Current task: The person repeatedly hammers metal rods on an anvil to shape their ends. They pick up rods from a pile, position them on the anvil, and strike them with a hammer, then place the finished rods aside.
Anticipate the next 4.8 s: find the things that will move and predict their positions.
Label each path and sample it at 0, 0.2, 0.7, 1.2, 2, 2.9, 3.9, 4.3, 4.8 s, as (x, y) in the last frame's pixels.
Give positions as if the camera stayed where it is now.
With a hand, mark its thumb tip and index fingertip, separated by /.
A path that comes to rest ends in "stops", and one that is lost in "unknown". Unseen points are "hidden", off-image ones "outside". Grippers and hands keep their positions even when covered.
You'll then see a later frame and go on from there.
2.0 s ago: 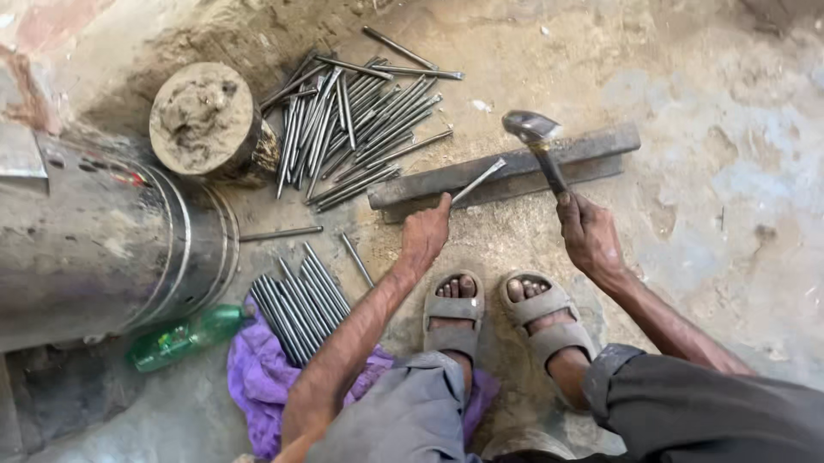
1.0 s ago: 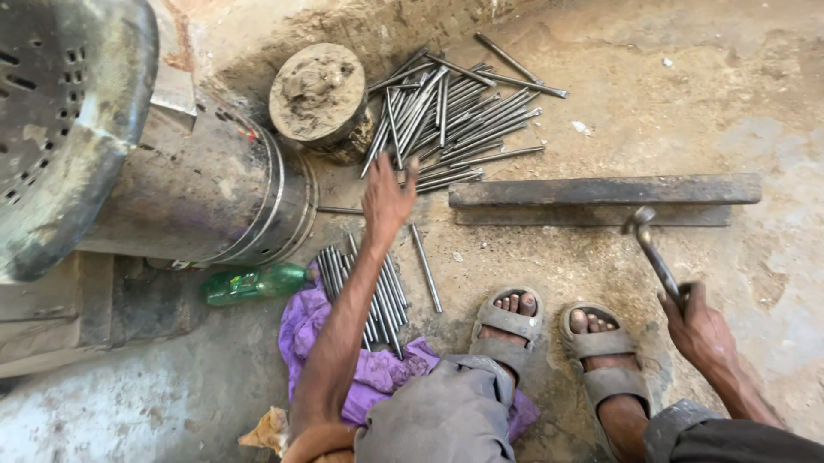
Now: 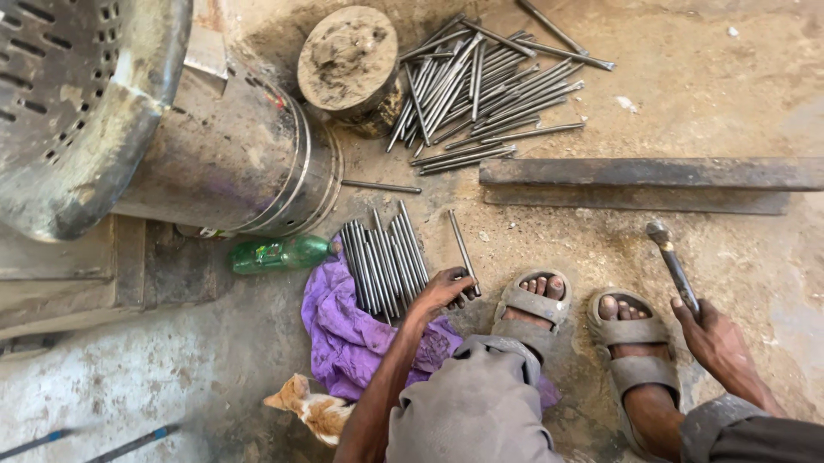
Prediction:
metal hammer: (675, 269) (673, 265) (668, 266) (668, 271) (673, 269) (669, 267) outside (764, 162) (661, 203)
thin steel rod: (463, 252) (463, 200) (532, 198) (521, 149) (580, 127) (626, 190) (605, 186) stops
left hand: (474, 281)/(472, 285) (489, 252)/(487, 242) (524, 190)/(536, 179) (525, 155)/(511, 144) (584, 134)/(587, 125) (567, 214)/(561, 199) (562, 214)/(547, 218) stops
right hand: (677, 303)/(691, 318) (676, 300)/(688, 309) (671, 302)/(682, 311) (670, 306)/(678, 319) (671, 304)/(676, 327) (670, 302)/(673, 315) outside/(793, 241) (765, 219)/(774, 221) (677, 237)/(668, 271)

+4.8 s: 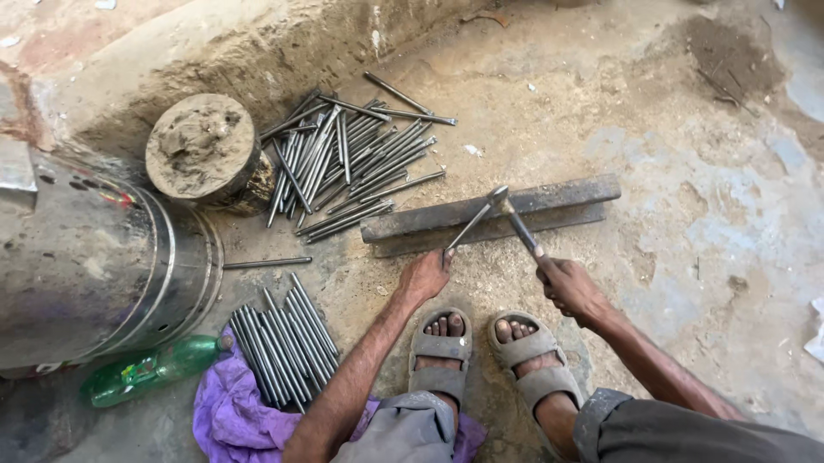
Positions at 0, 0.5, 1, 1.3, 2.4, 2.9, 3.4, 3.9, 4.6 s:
metal hammer: (520, 229) (521, 214) (565, 215) (554, 136) (530, 204) (582, 115) (615, 114) (564, 138) (521, 216)
left hand: (449, 259)/(441, 264) (446, 263)/(438, 271) (444, 263)/(436, 275) (445, 261)/(437, 264) (433, 252)/(424, 251) (432, 255)/(421, 256) (436, 260)/(425, 264) (437, 255)/(427, 259) (439, 250)/(429, 249)
right hand: (539, 255)/(541, 285) (534, 238)/(541, 272) (548, 233)/(541, 256) (573, 205)/(571, 226) (550, 238)/(541, 258) (589, 198)/(571, 225) (612, 203)/(587, 229) (577, 205)/(568, 235) (537, 235)/(549, 265)

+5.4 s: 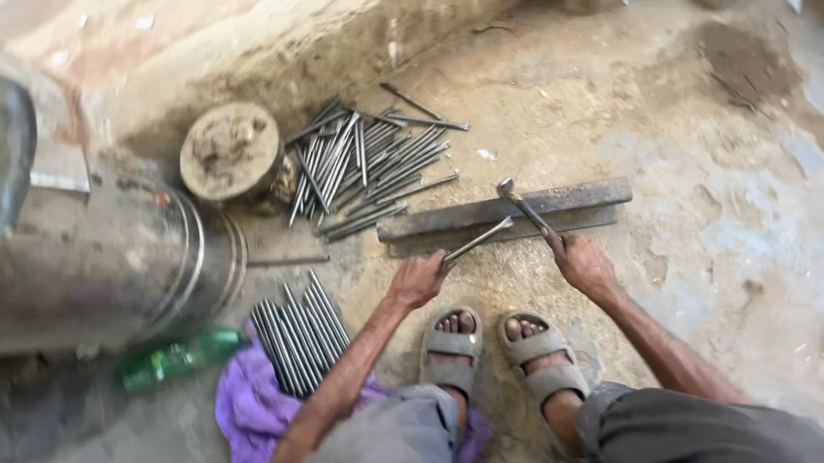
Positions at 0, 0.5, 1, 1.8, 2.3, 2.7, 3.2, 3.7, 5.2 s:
metal hammer: (532, 216) (540, 230) (536, 237) (542, 218) (554, 207) (549, 218) (555, 225) (528, 220) (561, 234)
thin steel rod: (476, 242) (459, 291) (458, 287) (482, 236) (484, 235) (484, 234) (475, 234) (477, 233) hidden
left hand: (447, 271)/(443, 261) (452, 302)/(445, 301) (454, 298)/(446, 300) (462, 261)/(464, 279) (464, 258)/(464, 277) (464, 256)/(457, 273) (455, 270)/(449, 254) (456, 265)/(448, 257) (351, 280)/(336, 285)
right hand: (547, 241)/(564, 265) (552, 251)/(559, 281) (546, 257)/(551, 287) (565, 250)/(569, 280) (573, 241)/(568, 268) (566, 242)/(570, 268) (573, 253)/(578, 281) (553, 253)/(558, 280) (574, 256)/(584, 287)

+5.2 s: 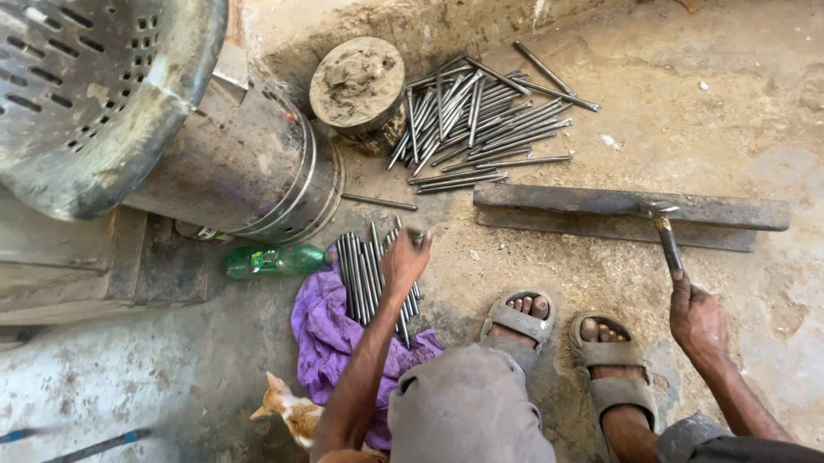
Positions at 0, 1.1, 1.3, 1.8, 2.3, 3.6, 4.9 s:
metal hammer: (669, 247) (672, 245) (664, 244) (662, 235) (688, 217) (669, 249) outside
thin steel rod: hidden (445, 241) (537, 245) (570, 214) (572, 214) (574, 223) (582, 221)
left hand: (431, 234)/(415, 235) (442, 281)/(435, 283) (503, 283)/(495, 279) (530, 239)/(523, 233) (530, 234)/(519, 234) (526, 245)/(532, 230) (530, 241)/(529, 239)
right hand: (679, 274)/(678, 310) (680, 279)/(679, 300) (675, 272)/(670, 303) (674, 266)/(665, 299) (689, 229)/(690, 265) (683, 275)/(678, 308) (807, 220)/(756, 249)

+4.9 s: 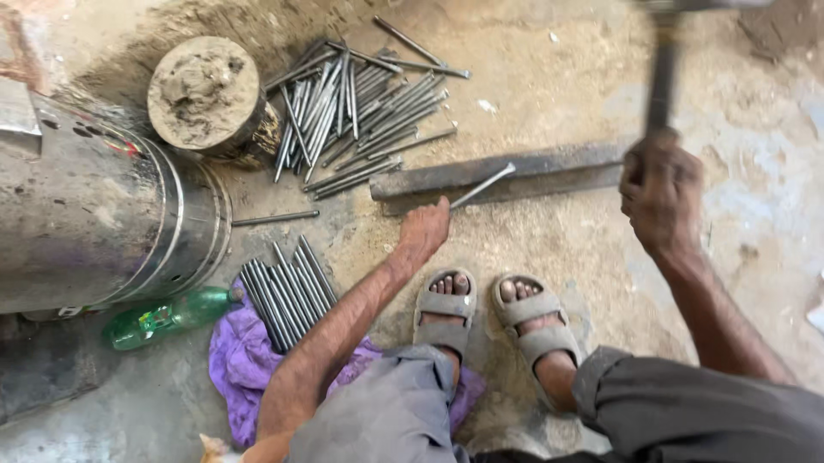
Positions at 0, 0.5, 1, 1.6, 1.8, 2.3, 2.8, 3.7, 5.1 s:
metal hammer: (663, 71) (553, 197) (552, 195) (550, 173) (555, 165) (529, 193) (560, 170) (577, 196) (578, 195)
thin steel rod: (482, 186) (480, 182) (463, 238) (466, 185) (466, 187) (464, 188) (471, 182) (394, 164) (330, 158)
left hand: (440, 217)/(438, 215) (445, 211)/(441, 207) (445, 253)/(441, 247) (434, 216)/(426, 212) (426, 219)/(424, 215) (431, 216)/(426, 212) (435, 214)/(437, 200) (400, 198)/(388, 191) (370, 264)/(375, 265)
right hand: (653, 151)/(622, 183) (573, 216)/(582, 236) (566, 220)/(573, 250) (569, 206)/(568, 236) (567, 197)/(557, 222) (547, 217)/(555, 242) (582, 206)/(581, 240) (583, 222)/(583, 239) (581, 222)/(578, 260)

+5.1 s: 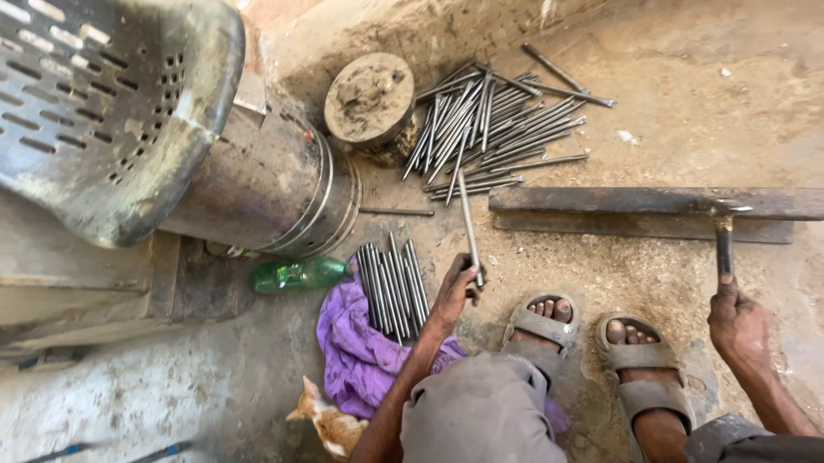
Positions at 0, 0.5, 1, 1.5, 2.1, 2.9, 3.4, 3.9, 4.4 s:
metal hammer: (725, 248) (719, 248) (715, 253) (717, 250) (715, 240) (783, 85) (702, 145) (695, 196) (765, 154)
thin steel rod: (470, 229) (495, 225) (535, 176) (508, 171) (583, 216) (579, 218) (584, 215) (585, 216) (596, 212)
left hand: (474, 270)/(479, 272) (513, 178)/(535, 165) (537, 162)/(516, 145) (540, 178)/(543, 177) (559, 241)/(546, 238) (550, 246)/(540, 250) (558, 239)/(545, 242) (560, 237)/(549, 239) (564, 234)/(554, 231)
right hand: (724, 278)/(712, 322) (719, 277)/(707, 314) (718, 282)/(703, 317) (724, 280)/(709, 320) (721, 269)/(715, 307) (793, 166)/(755, 206) (721, 203)/(712, 243) (706, 242)/(701, 286) (779, 225)/(756, 266)

